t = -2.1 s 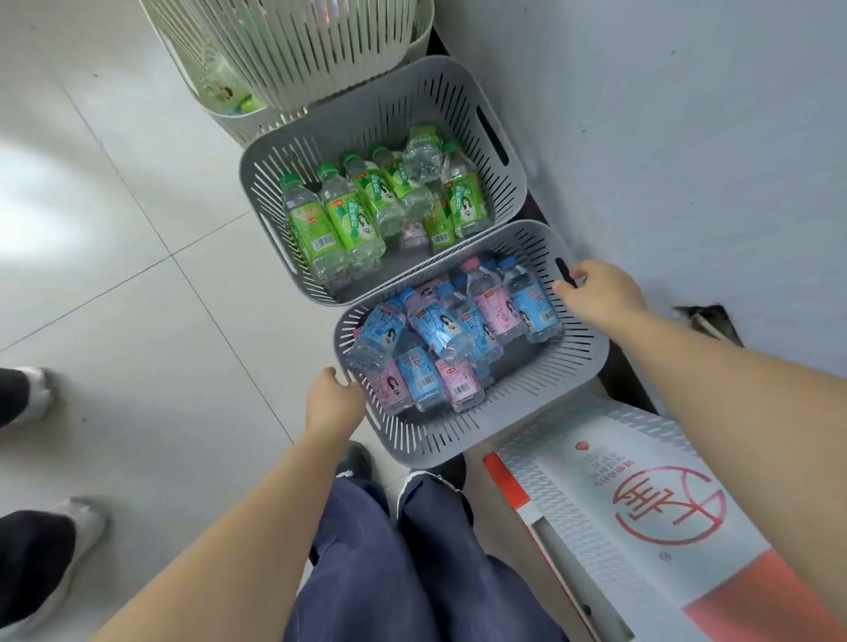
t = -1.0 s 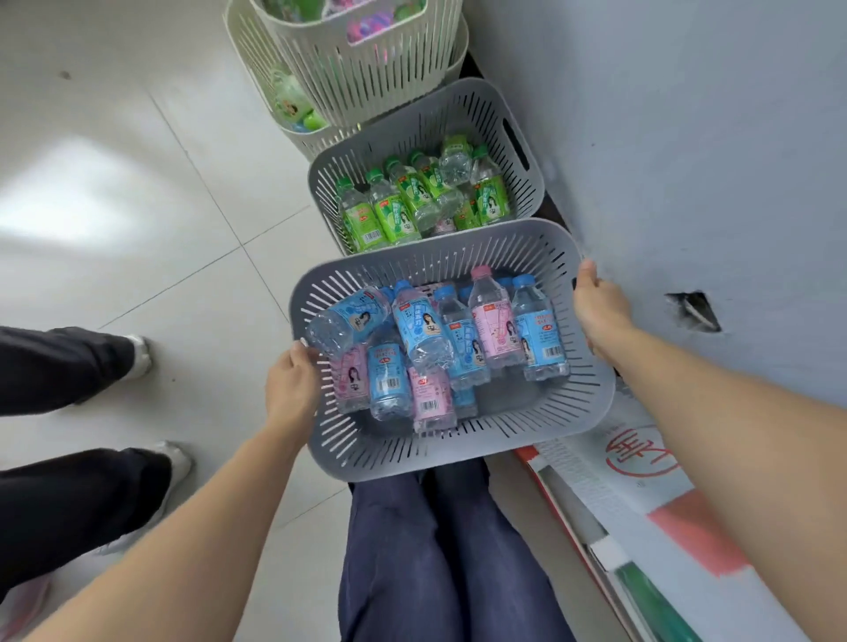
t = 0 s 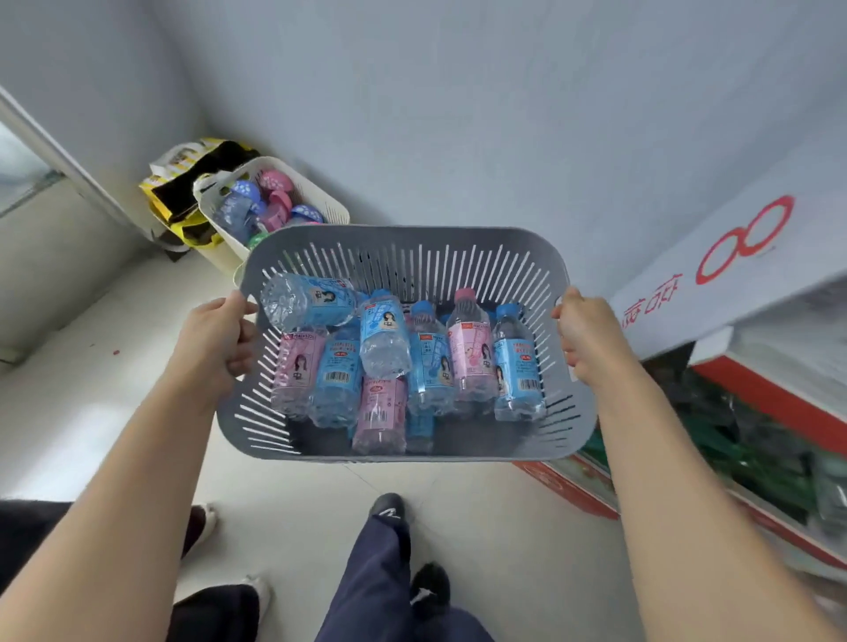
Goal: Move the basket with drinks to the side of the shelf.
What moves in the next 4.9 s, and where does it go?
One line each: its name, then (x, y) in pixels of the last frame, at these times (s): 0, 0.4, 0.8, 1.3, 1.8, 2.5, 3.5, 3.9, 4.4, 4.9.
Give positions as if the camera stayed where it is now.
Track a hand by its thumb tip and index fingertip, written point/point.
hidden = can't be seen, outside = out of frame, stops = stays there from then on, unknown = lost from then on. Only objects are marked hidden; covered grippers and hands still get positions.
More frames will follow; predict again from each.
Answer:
gray basket of blue and pink bottles: (408, 344) (490, 470) outside outside hidden hidden hidden hidden hidden hidden
blue-label drink bottle: (384, 335) (458, 444) (632, 614) outside outside hidden hidden hidden hidden hidden
pink-label drink bottle: (471, 347) (568, 493) outside outside hidden hidden hidden hidden hidden hidden
left hand: (245, 299)/(254, 310) (307, 355)/(315, 378) (502, 434)/(504, 462) outside outside unknown
right hand: (572, 290)/(551, 312) (718, 444)/(679, 453) outside outside unknown

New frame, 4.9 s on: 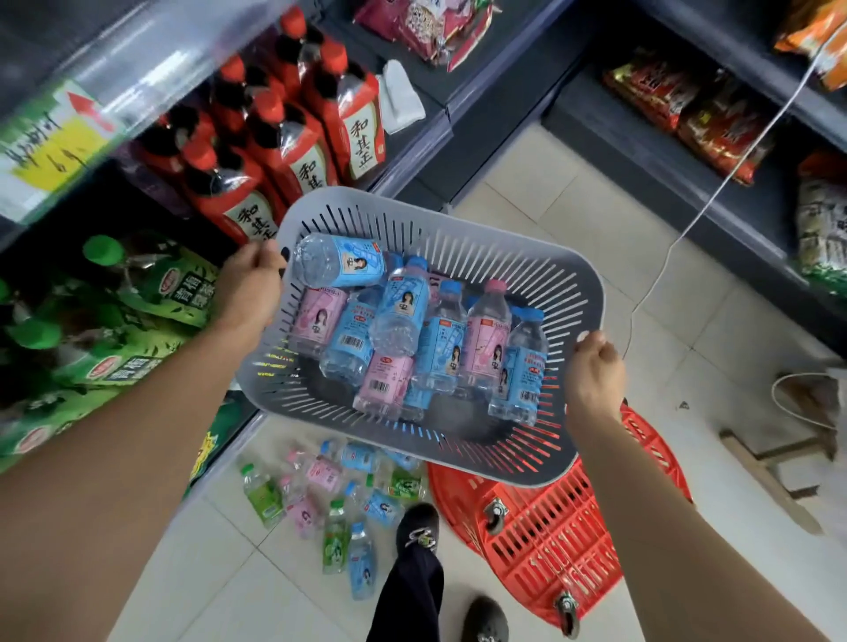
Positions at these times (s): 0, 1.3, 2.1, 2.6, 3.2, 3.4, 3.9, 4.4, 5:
gray basket of blue and pink bottles: (423, 338) outside hidden hidden hidden hidden hidden hidden hidden

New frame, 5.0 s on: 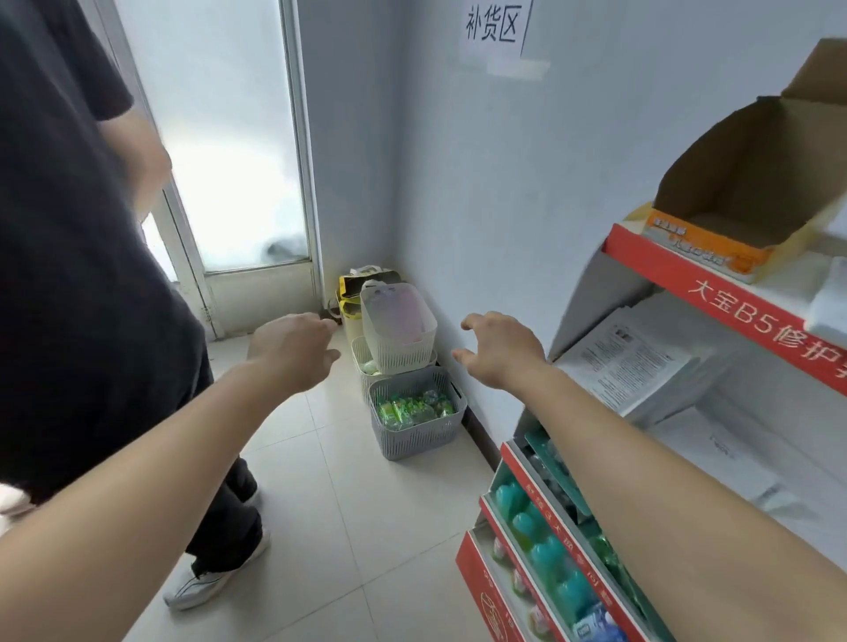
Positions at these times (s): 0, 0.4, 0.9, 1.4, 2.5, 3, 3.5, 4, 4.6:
gray basket of green bottles: (416, 412) (416, 412) (416, 412) (416, 412) (417, 408) (415, 394) (419, 344) (406, 341) (391, 440)
left hand: (340, 340)/(332, 323) (354, 300)/(345, 294) (363, 297)/(358, 297) (379, 333)/(375, 336) (370, 398)/(380, 410) (365, 363)/(372, 376) (366, 306)/(369, 312) (362, 284)/(359, 288) (391, 337)/(380, 343)
right hand: (456, 346)/(465, 322) (436, 303)/(445, 292) (429, 293)/(438, 291) (441, 315)/(448, 316) (455, 377)/(455, 391) (469, 365)/(467, 382) (493, 332)/(478, 345) (492, 348)/(491, 367) (467, 527)/(446, 527)

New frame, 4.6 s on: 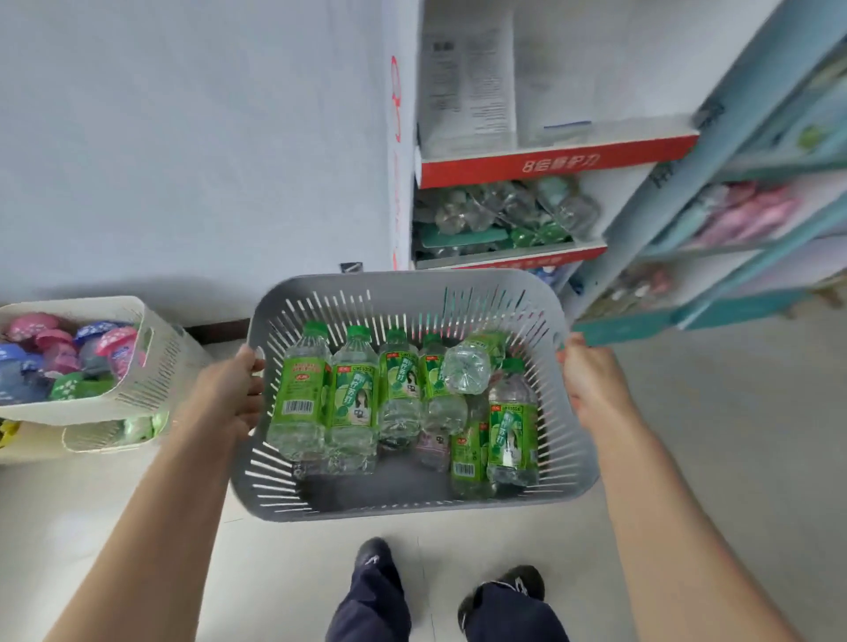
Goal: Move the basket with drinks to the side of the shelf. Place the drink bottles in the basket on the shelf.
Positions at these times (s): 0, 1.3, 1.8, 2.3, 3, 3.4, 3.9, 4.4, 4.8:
gray basket of green bottles: (416, 394) outside outside outside outside outside outside outside outside
left hand: (248, 344)/(258, 365) outside outside outside outside outside outside outside outside
right hand: (573, 331)/(555, 355) outside outside outside outside outside outside outside outside

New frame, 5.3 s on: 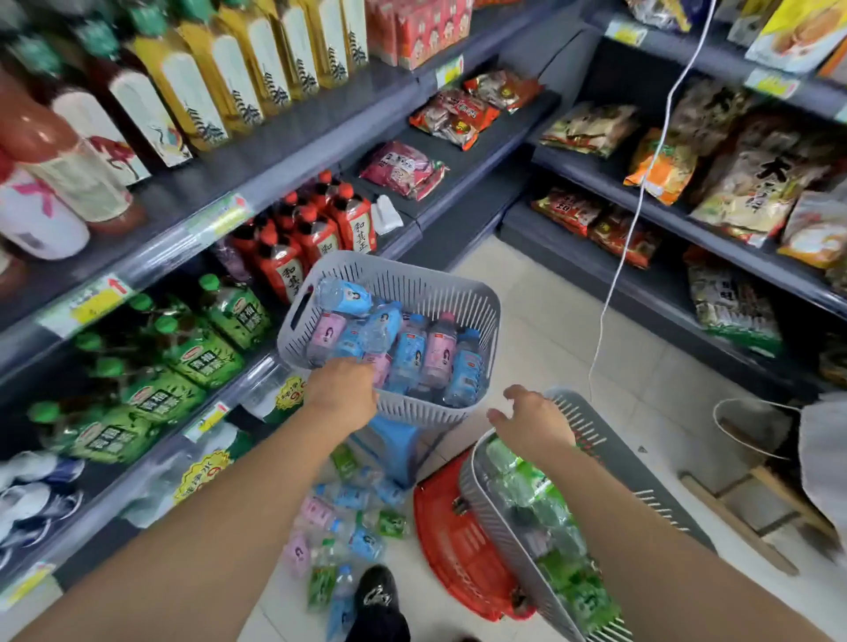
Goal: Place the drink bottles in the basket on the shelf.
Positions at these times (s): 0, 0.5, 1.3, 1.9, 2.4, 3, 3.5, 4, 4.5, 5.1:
blue-label drink bottle: (381, 328) (381, 328) (383, 322) (382, 339) (248, 291) outside hidden hidden outside outside
pink-label drink bottle: (439, 352) (439, 352) (437, 349) (420, 344) (321, 282) outside hidden hidden outside outside
left hand: (374, 387)/(364, 375) (346, 347)/(338, 335) (393, 336)/(380, 307) (391, 360)/(381, 330) (240, 277)/(249, 271) outside unknown
right hand: (493, 407)/(506, 394) (422, 354)/(440, 349) (399, 343)/(453, 328) (397, 329)/(410, 329) (290, 256)/(314, 248) outside unknown

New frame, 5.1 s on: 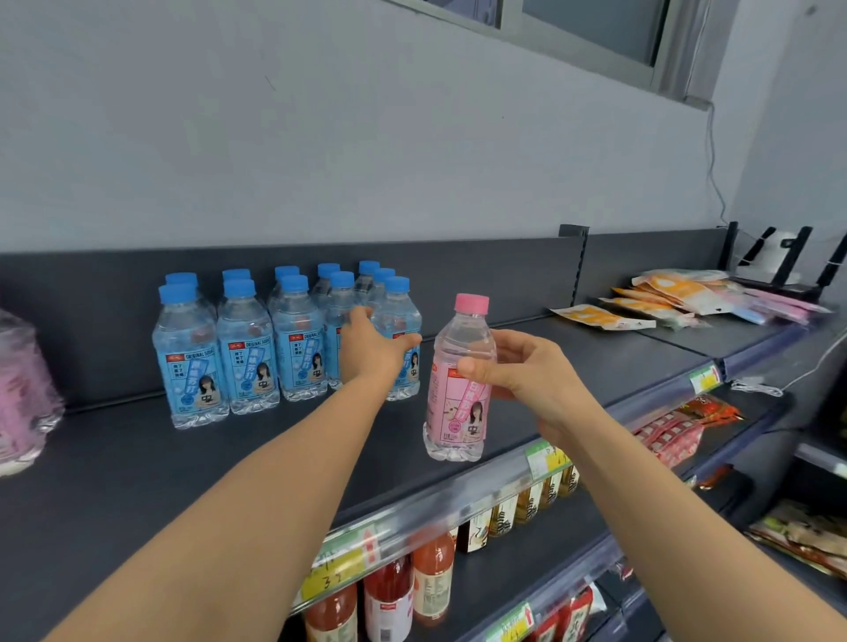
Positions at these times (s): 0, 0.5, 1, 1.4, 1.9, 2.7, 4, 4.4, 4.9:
pink-label drink bottle: (459, 379) (447, 388) (317, 441) (35, 485) outside outside hidden hidden hidden
left hand: (419, 331)/(374, 315) (405, 355)/(369, 331) (298, 496)/(317, 413) (17, 533)/(37, 448) outside outside (558, 561)/(563, 508) outside/(651, 628) outside
right hand: (459, 366)/(462, 341) (444, 379)/(449, 346) (291, 430)/(333, 371) outside/(67, 394) outside outside (658, 623)/(661, 574) outside outside

